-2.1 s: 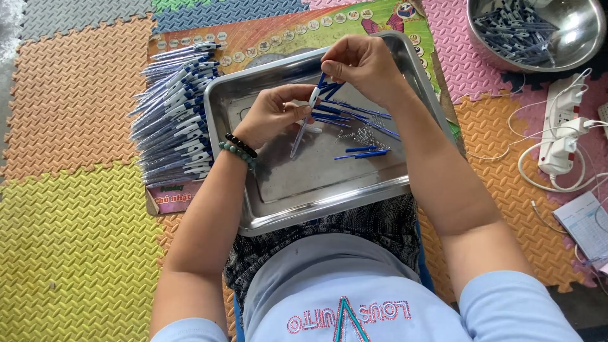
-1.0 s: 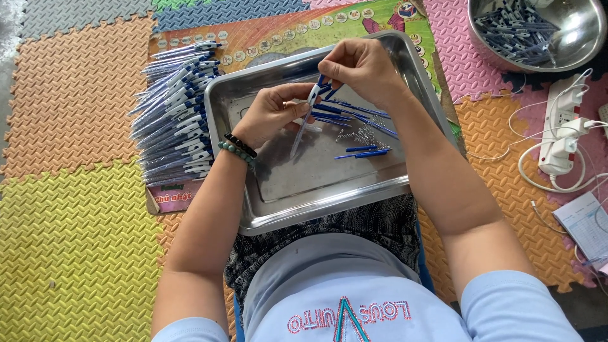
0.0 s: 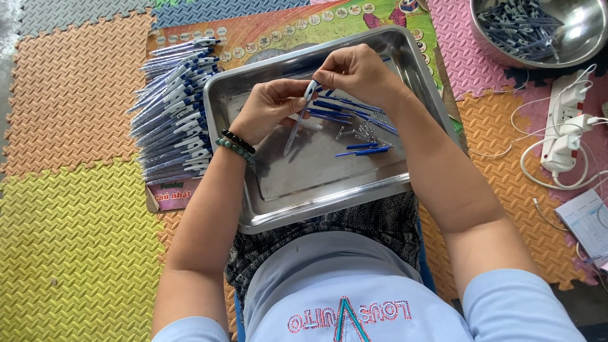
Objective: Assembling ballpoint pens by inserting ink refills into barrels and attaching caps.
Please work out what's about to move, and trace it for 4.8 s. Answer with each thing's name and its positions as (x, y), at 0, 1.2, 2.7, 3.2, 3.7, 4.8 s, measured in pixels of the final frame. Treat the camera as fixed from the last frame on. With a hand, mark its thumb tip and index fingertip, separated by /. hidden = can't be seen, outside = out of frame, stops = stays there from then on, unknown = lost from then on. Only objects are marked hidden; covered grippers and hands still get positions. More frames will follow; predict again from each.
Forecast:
clear pen with white clip: (299, 118) (300, 119) (167, 117) hidden hidden hidden
clear pen with white clip: (325, 129) (325, 129) (325, 129) (325, 129) (298, 130) (311, 111)
left hand: (306, 103)/(313, 85) (304, 105)/(313, 92) (184, 120)/(182, 108) (271, 124)/(282, 113) (274, 130)/(276, 126) (316, 99)/(322, 80)
right hand: (313, 78)/(315, 81) (312, 80)/(315, 87) (351, 63)/(351, 63) (350, 91)/(352, 91) (347, 98)/(348, 100) (319, 69)/(322, 59)

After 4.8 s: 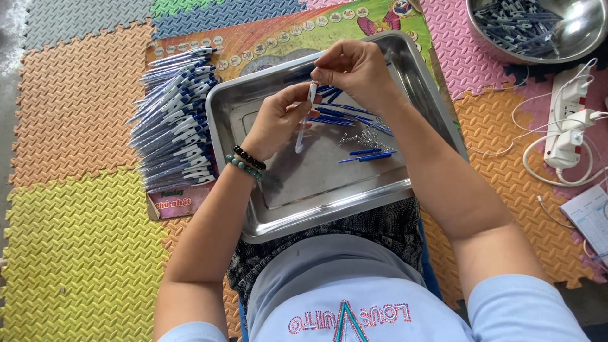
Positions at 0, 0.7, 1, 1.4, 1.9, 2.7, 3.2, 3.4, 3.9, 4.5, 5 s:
clear pen with white clip: (306, 117) (308, 115) (304, 116) (304, 118) (310, 126) (311, 129) (308, 122) (305, 118) (301, 113) (297, 108) (307, 120)
thin blue ink refill: hidden hidden hidden (368, 91) (333, 63) (334, 68) (307, 131) (306, 129) (302, 123) (299, 119) (306, 128)
left hand: (311, 104)/(317, 85) (308, 97)/(309, 63) (304, 96)/(304, 67) (309, 101)/(309, 76) (315, 113)/(318, 87) (317, 117)/(323, 90) (311, 111)/(311, 71) (308, 104)/(309, 73) (303, 100)/(301, 68) (295, 94)/(294, 72) (312, 110)/(316, 86)
right hand: (313, 75)/(315, 65) (338, 74)/(338, 67) (391, 122)/(390, 110) (388, 86)/(385, 78) (344, 26)/(351, 27) (343, 37)/(347, 35) (355, 81)/(350, 68) (377, 131)/(374, 129) (365, 105)/(366, 101) (369, 109)/(356, 105) (317, 61)/(313, 47)

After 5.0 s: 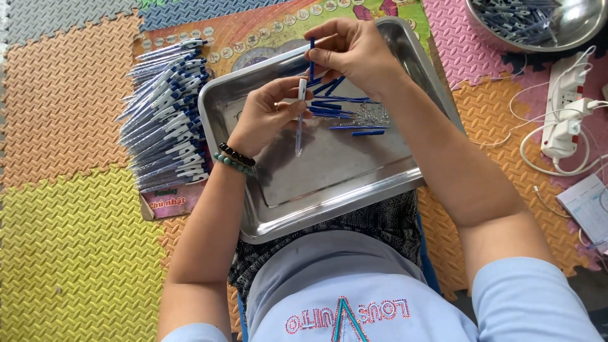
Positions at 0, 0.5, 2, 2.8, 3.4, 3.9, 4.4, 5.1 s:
rectangular steel tray: (330, 128) (330, 128) (330, 128) (330, 128) (330, 128) (330, 128) (327, 132) (377, 117)
clear pen with white clip: (300, 117) (300, 119) (294, 118) (298, 125) (296, 123) (293, 119) (198, 72) hidden
blue pen plunger cap: (312, 59) (308, 62) (302, 76) hidden hidden hidden hidden hidden
left hand: (305, 106)/(308, 81) (306, 106)/(309, 84) (293, 103)/(302, 83) (299, 108)/(309, 90) (296, 106)/(308, 90) (294, 102)/(304, 85) (213, 84)/(207, 55) (170, 149)/(173, 137)
right hand: (308, 55)/(305, 40) (304, 61)/(305, 46) (299, 70)/(300, 79) (304, 77)/(313, 82) (308, 75)/(303, 79) (302, 69)/(301, 73) (381, 57)/(384, 27) (481, 105)/(483, 91)

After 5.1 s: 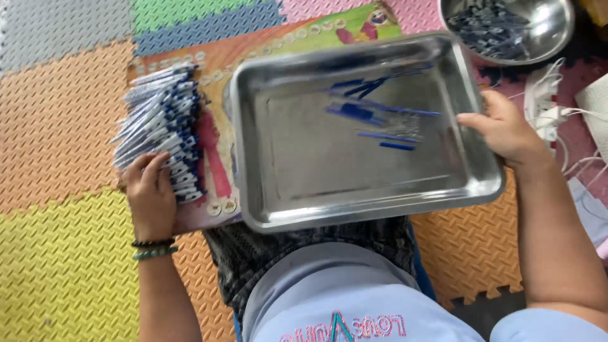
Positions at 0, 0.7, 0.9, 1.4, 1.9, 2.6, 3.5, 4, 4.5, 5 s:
rectangular steel tray: (363, 131) (576, 24) (567, 19) (539, 29) (539, 26) (544, 25) (551, 31) (541, 35) (420, 41) (333, 129)
left hand: (163, 168)/(166, 156) (159, 175)/(152, 163) (150, 177)/(147, 167) (143, 183)/(146, 170) (133, 202)/(145, 172) (135, 201)/(148, 173) (135, 201)/(146, 172) (135, 201)/(147, 173) (133, 204)/(145, 177) (215, 179)/(214, 165)
right hand: (459, 117)/(460, 104) (584, 81)/(594, 81) (561, 66)/(568, 69) (529, 50)/(530, 52) (531, 46)/(526, 47) (535, 42)/(535, 46) (541, 55)/(545, 63) (541, 53)/(554, 62) (532, 47)/(524, 52) (417, 95)/(415, 98)

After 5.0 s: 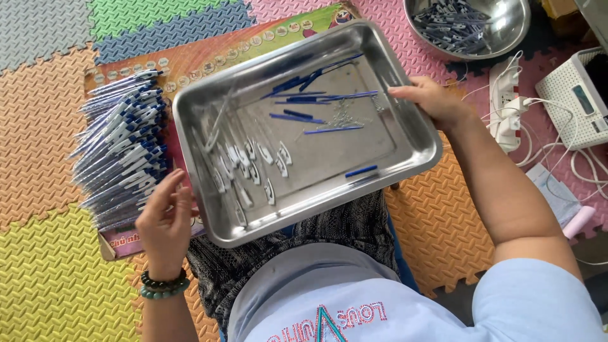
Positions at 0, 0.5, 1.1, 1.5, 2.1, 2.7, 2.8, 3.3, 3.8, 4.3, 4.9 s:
rectangular steel tray: (306, 131) (298, 133) (306, 136) (357, 103) (438, 69) outside outside outside outside outside outside
left hand: (184, 192)/(182, 177) (203, 194)/(185, 168) (216, 187)/(217, 195) (318, 174)/(317, 172) (305, 177)/(310, 169) (274, 178)/(278, 172) (276, 178)/(277, 173) (275, 178)/(279, 171) (281, 180)/(279, 182) (112, 108)/(117, 100) (129, 110)/(126, 109)
right hand: (386, 94)/(384, 96) (366, 97)/(363, 82) (371, 92)/(365, 89) (355, 234)/(335, 230) (485, 146)/(465, 146) outside/(472, 2) outside outside outside outside outside

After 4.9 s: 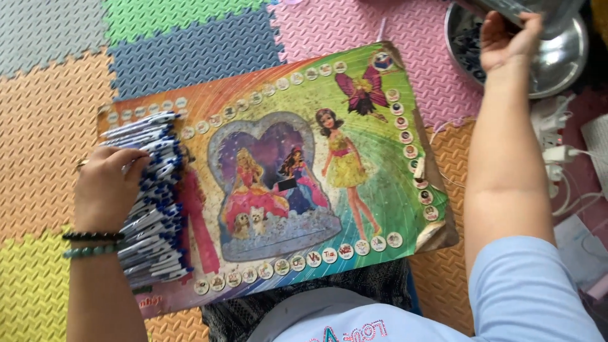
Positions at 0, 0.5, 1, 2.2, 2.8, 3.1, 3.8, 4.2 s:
rectangular steel tray: (527, 10) (521, 11) (524, 10) (519, 15) (382, 126) (351, 159) (307, 167) (316, 202)
left hand: (145, 161)/(142, 157) (177, 153)/(174, 143) (179, 163)/(178, 152) (183, 175)/(178, 161) (280, 242)/(281, 227) (255, 249)/(241, 225) (175, 176)/(172, 172) (230, 175)/(225, 157)
right hand: (521, 10)/(504, 9) (524, 11)/(502, 12) (525, 12)/(505, 12) (563, 70)/(547, 74) (442, 216)/(434, 225) (383, 261)/(368, 266) (357, 270)/(340, 261) (317, 299)/(310, 295)

